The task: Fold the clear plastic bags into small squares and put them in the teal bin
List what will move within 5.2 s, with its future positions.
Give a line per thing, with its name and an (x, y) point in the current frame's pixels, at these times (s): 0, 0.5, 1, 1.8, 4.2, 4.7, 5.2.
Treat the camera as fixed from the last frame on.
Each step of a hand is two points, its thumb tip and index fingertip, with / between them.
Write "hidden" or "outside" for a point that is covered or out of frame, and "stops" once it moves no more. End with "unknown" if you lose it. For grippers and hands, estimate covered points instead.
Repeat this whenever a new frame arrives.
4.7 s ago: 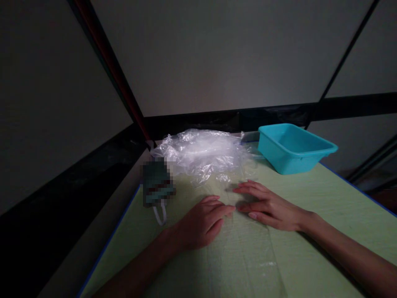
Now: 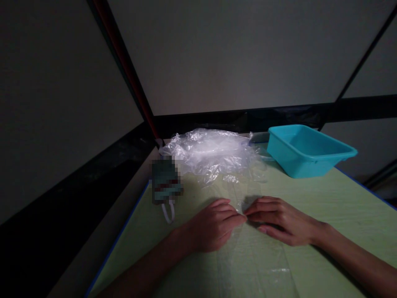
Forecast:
clear plastic bag: (252, 248) (252, 249) (251, 249) (251, 249) (238, 213) (238, 214) (237, 210)
left hand: (234, 228)/(247, 223) (236, 232)/(250, 226) (235, 232)/(248, 227) (233, 226)/(249, 219) (217, 240)/(243, 227) (219, 238)/(244, 230) (211, 241)/(245, 229)
right hand: (259, 231)/(246, 227) (258, 232)/(243, 226) (257, 229)/(241, 218) (259, 223)/(245, 216) unknown

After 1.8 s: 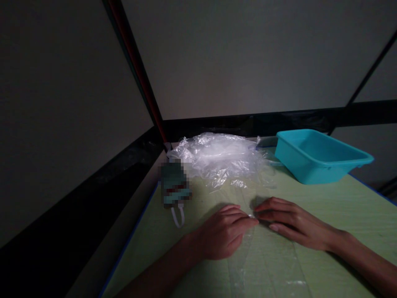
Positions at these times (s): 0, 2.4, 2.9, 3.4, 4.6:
clear plastic bag: (263, 257) (250, 219) (250, 220) (249, 215) (253, 211)
left hand: (244, 232)/(260, 226) (230, 247)/(255, 234) (232, 244)/(255, 236) (225, 247)/(257, 235) (229, 215)/(246, 224)

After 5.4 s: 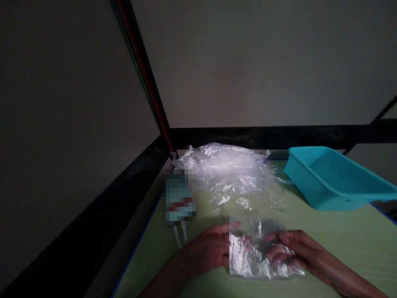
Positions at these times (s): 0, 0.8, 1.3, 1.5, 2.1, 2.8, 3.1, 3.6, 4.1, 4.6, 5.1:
clear plastic bag: (259, 242) (260, 233) (257, 229) (257, 230) (256, 228) (252, 229) (253, 227) (249, 228) (250, 230) stops
left hand: (233, 245)/(242, 227) (234, 240)/(242, 225) (234, 241)/(229, 206) (235, 239)/(241, 219) (236, 246)/(234, 209) (233, 238)/(235, 211) (234, 241)/(238, 220) (225, 247)/(219, 236) (234, 253)/(232, 235) (237, 257)/(243, 260) (235, 251)/(244, 254)
right hand: (278, 235)/(265, 242) (278, 224)/(267, 230) (281, 229)/(270, 207) (285, 239)/(271, 203) (279, 234)/(274, 202) (274, 265)/(258, 232) outside/(247, 257) (271, 260)/(254, 239) (269, 260)/(254, 243) (270, 262)/(254, 243) outside/(247, 251)

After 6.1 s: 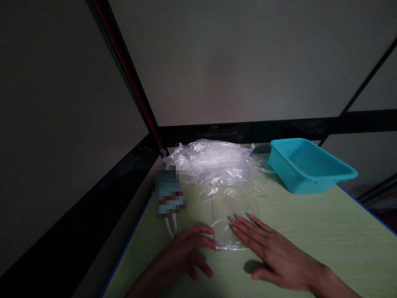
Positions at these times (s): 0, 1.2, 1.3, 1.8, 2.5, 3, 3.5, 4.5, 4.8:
clear plastic bag: (236, 217) (235, 220) (235, 220) (234, 219) (239, 220) (237, 219) (237, 220) (239, 219) (245, 234)
left hand: (211, 238)/(214, 233) (234, 281)/(227, 234) (234, 281)/(227, 234) (229, 278)/(218, 232) (223, 278)/(224, 237) (226, 286)/(226, 241) (213, 262)/(225, 243) (215, 246)/(223, 240) (212, 237)/(218, 239)
right hand: (252, 280)/(233, 231) (260, 288)/(250, 234) (261, 288)/(251, 234) (264, 290)/(255, 235) (283, 277)/(273, 231) (284, 286)/(271, 239) (284, 255)/(271, 251) (274, 243)/(262, 241) (279, 236)/(276, 243)

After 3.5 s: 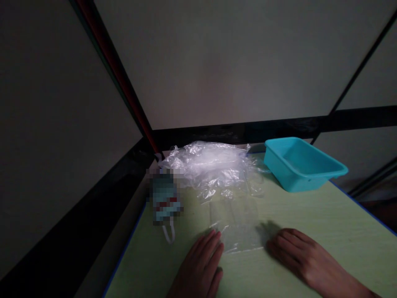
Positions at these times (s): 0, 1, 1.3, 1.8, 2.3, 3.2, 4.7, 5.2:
clear plastic bag: (236, 222) (238, 222) (244, 237) (236, 251) (244, 248) (241, 243) (244, 249) (245, 249)
left hand: (213, 267)/(224, 247) (215, 250)/(223, 244) (211, 242)/(217, 243) (218, 212)/(212, 221) (240, 204)/(242, 196) (207, 238)/(214, 230) (209, 254)/(220, 246) (212, 259)/(227, 254)
right hand: (283, 255)/(270, 251) (273, 244)/(261, 242) (278, 236)/(275, 244) (271, 241)/(279, 252) (283, 253)/(288, 262) (272, 277)/(246, 212) (287, 275)/(275, 267) (299, 281)/(289, 285)

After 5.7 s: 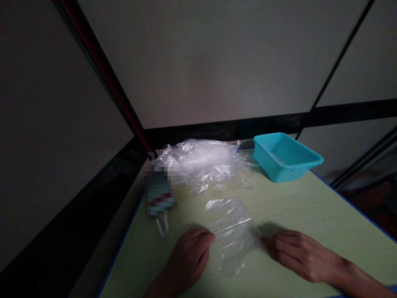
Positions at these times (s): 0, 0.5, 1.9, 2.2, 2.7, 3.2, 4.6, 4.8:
clear plastic bag: (233, 234) (230, 235) (227, 227) (225, 220) (224, 215) stops
left hand: (205, 246)/(218, 241) (203, 239)/(212, 235) (201, 230)/(205, 225) (201, 228)/(204, 223) (200, 226)/(201, 218) (198, 225)/(200, 218) (262, 263)/(255, 218) (255, 251)/(249, 211)
right hand: (281, 258)/(268, 257) (264, 237)/(253, 232) (260, 232)/(251, 231) (251, 218)/(253, 224) (241, 204)/(239, 198) (244, 205)/(235, 189) (253, 210)/(242, 209) (256, 205)/(251, 210)

